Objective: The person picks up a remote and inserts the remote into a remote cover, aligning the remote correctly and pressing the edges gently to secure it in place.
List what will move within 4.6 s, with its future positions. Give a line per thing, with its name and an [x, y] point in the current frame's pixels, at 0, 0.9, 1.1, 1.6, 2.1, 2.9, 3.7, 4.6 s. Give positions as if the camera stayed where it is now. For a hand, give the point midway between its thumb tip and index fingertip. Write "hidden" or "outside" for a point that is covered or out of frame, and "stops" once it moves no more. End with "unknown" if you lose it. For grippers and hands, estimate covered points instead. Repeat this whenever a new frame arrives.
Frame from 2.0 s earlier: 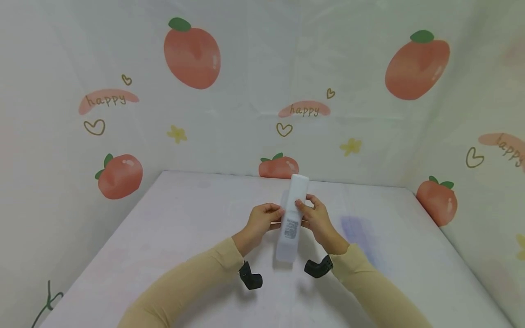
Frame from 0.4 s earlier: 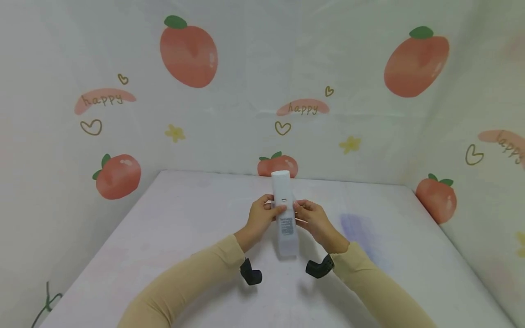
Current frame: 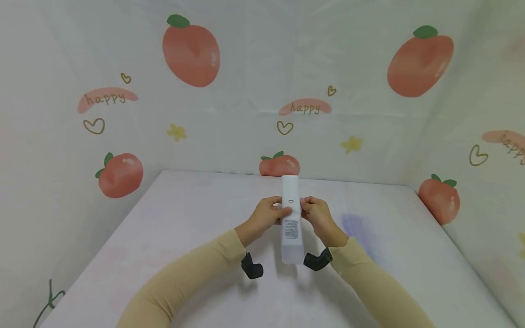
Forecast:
white remote with translucent cover: [291, 219] [290, 219] [293, 217] [291, 217] [291, 217] [283, 207] [290, 221] [292, 214]
left hand: [288, 208] [285, 204] [283, 206] [283, 203] [282, 202] [283, 198] [289, 210] [279, 198]

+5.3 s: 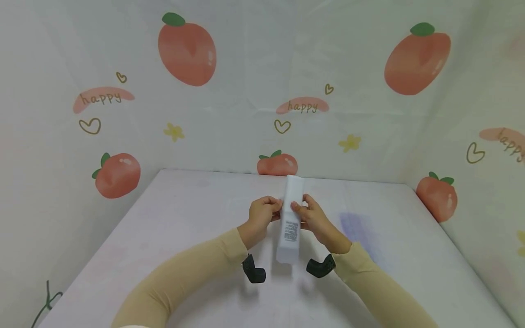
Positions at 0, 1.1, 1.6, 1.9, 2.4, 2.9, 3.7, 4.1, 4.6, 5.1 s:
left hand: [281, 204] [284, 205] [286, 205] [290, 210] [284, 205] [279, 201] [281, 204] [283, 209] [285, 209] [282, 205]

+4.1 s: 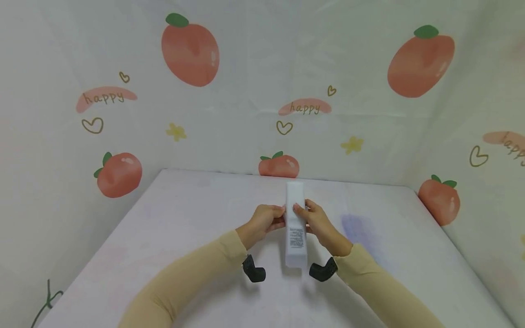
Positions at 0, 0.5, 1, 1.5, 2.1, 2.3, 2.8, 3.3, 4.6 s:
white remote with translucent cover: [295, 224] [292, 223] [285, 219] [290, 222] [285, 215] [287, 220] [290, 217] [288, 223] [284, 217]

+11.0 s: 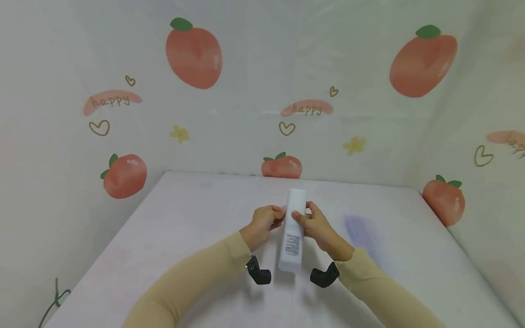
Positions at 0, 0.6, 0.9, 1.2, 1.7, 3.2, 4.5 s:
white remote with translucent cover: [293, 230] [296, 227] [291, 228] [286, 217] [285, 216] [289, 220] [288, 223]
left hand: [283, 211] [287, 205] [289, 209] [283, 203] [284, 198] [285, 200] [277, 208]
right hand: [293, 210] [296, 207] [295, 204] [293, 209] [291, 204] [292, 196] [285, 202]

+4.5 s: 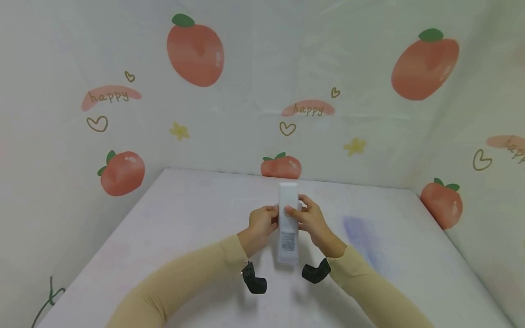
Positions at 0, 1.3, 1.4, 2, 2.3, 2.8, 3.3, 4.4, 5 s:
left hand: [277, 208] [283, 204] [284, 204] [289, 211] [289, 212] [286, 208] [283, 210] [278, 208] [288, 212]
right hand: [285, 202] [287, 208] [288, 207] [297, 205] [295, 206] [295, 199] [292, 212] [287, 215] [291, 212]

